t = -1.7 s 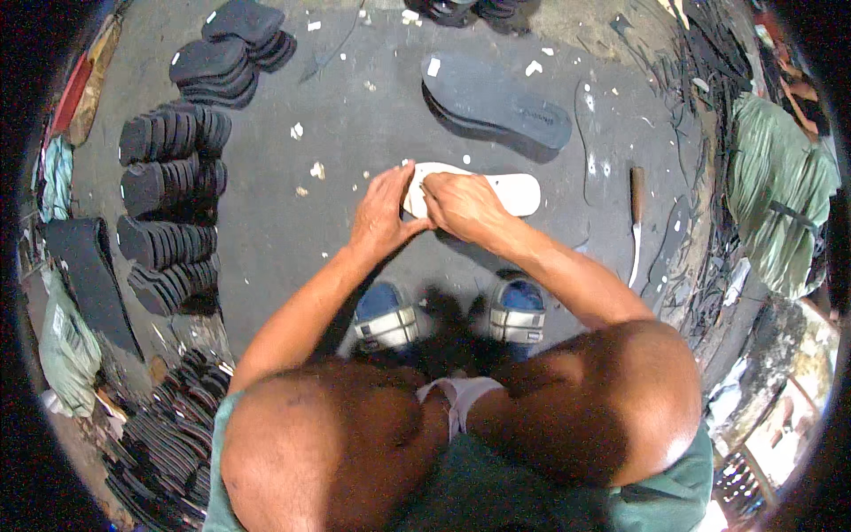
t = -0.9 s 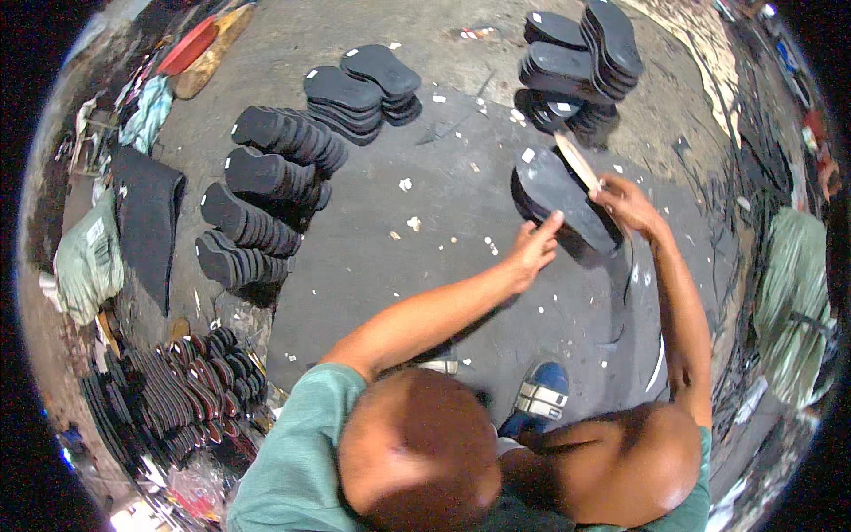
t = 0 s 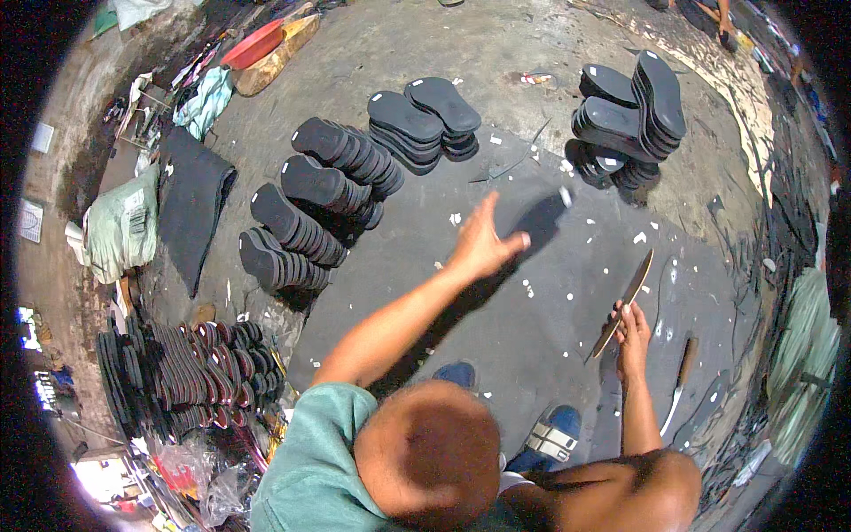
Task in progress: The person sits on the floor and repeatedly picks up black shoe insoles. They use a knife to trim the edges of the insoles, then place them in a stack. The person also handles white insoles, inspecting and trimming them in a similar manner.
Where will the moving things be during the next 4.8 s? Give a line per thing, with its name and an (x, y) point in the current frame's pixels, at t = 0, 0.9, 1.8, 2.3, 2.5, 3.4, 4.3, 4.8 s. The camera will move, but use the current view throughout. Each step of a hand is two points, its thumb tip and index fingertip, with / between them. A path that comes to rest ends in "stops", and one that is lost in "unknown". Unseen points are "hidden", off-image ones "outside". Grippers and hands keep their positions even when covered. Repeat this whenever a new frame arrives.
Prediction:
white sole-shaped template: (624, 303) (633, 302) (673, 101) (671, 190) (573, 306) (551, 328) (567, 313) (570, 313)
short stack of black insoles: (539, 222) (374, 113) (384, 107) stops
thick stack of black insoles: (658, 100) (658, 100) (660, 144) (647, 157) (579, 282) (563, 306) hidden hidden
small marking tool: hidden hidden hidden hidden hidden hidden (623, 319) (607, 328)
left hand: (527, 237)/(495, 187) (378, 100)/(375, 113) (672, 77)/(656, 93) (663, 197)/(649, 164) (577, 302)/(575, 213) (508, 304)/(556, 262) (507, 319)/(524, 287) (520, 326)/(529, 289)
right hand: (629, 309)/(629, 302) (640, 309)/(639, 301) (679, 100)/(683, 109) (675, 182)/(663, 173) (592, 325)/(628, 273) (575, 343)/(609, 297) (596, 355)/(613, 316) (615, 347)/(628, 316)

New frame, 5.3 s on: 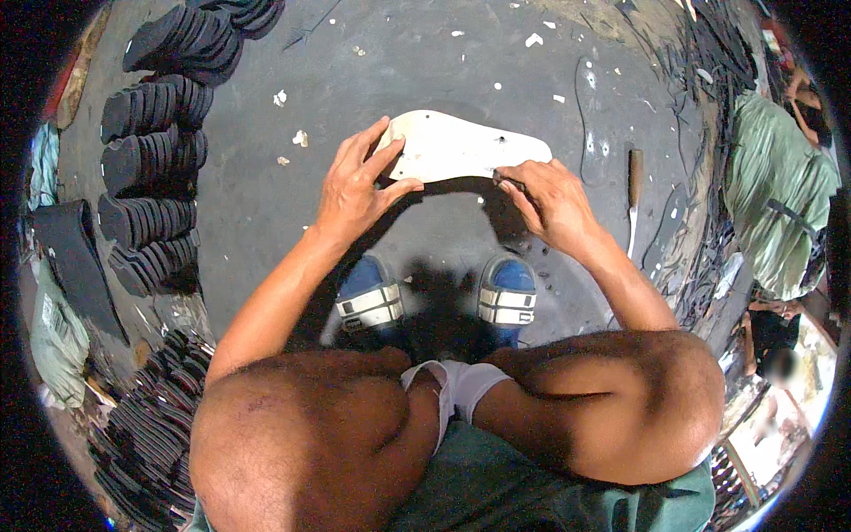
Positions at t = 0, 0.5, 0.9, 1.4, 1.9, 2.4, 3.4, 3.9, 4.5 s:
white sole-shaped template: (463, 148) (463, 151) (458, 149) (466, 141) (445, 142) (446, 116) (445, 146) (459, 150) (467, 148)
small marking tool: (500, 174) (499, 174) (507, 139) (409, 162) hidden hidden (484, 121) (541, 134) (499, 172)
left hand: (415, 187)/(400, 139) (413, 190)/(399, 143) (416, 188)/(401, 140) (417, 185)/(395, 126) (416, 186)/(395, 132) (413, 187)/(382, 123) (397, 185)/(386, 133) (403, 190)/(397, 143) (417, 186)/(406, 139)
right hand: (505, 188)/(505, 174) (504, 182)/(508, 171) (504, 149)/(514, 151) (418, 177)/(418, 162) (444, 150)/(441, 130) (492, 150)/(489, 96) (480, 178)/(476, 126) (521, 181)/(520, 141) (499, 187)/(503, 174)

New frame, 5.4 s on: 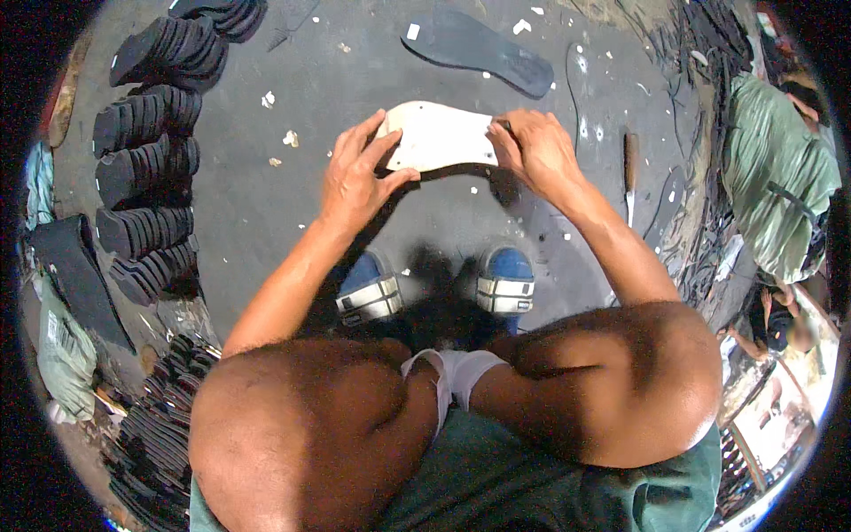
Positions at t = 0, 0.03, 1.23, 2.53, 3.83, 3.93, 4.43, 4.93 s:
white sole-shaped template: (456, 136) (454, 138) (451, 65) (455, 132) (448, 134) (450, 132) (449, 133) (459, 129)
small marking tool: (497, 121) (497, 125) hidden (489, 158) hidden hidden (500, 124) (403, 146)
left hand: (411, 175)/(397, 132) (410, 174)/(395, 130) (407, 168)/(379, 116) (407, 175)/(397, 128) (412, 173)/(397, 130) (412, 173)/(397, 131) (414, 170)/(391, 120) (407, 166)/(392, 122)
right hand: (496, 128)/(500, 118) (497, 131)/(500, 120) (490, 103)/(493, 58) (498, 175)/(493, 154) (494, 132)/(503, 129) (493, 132)/(501, 128) (499, 129)/(501, 119) (405, 154)/(417, 149)

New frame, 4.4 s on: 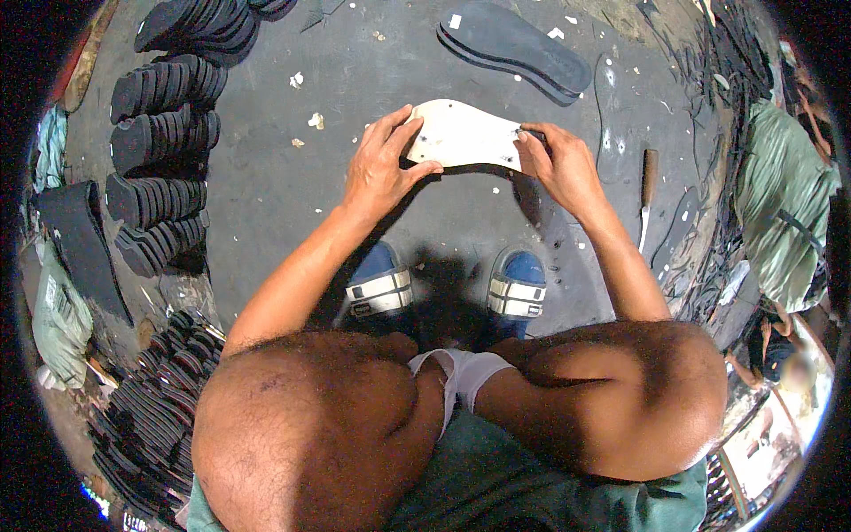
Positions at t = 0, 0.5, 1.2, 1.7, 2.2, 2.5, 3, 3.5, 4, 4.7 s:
white sole-shaped template: (476, 136) (486, 133) (474, 138) (477, 93) (469, 135) (478, 134) (479, 136) (477, 137) (475, 135) (486, 135)
small marking tool: (527, 132) (430, 144) (513, 115) (508, 114) (504, 112) (529, 165) (511, 159) (527, 134) hidden hidden
left hand: (437, 169)/(420, 118) (431, 165)/(420, 120) (435, 170)/(420, 117) (419, 170)/(404, 120) (418, 167)/(410, 127) (431, 170)/(416, 122) stops
right hand: (526, 137)/(529, 127) (432, 153)/(443, 148) (504, 156)/(503, 111) (522, 128)/(526, 77) (495, 160)/(497, 113) (526, 169)/(521, 147) (512, 169)/(516, 161) (521, 142)/(526, 136) (527, 136)/(528, 129) (447, 146)/(449, 126)

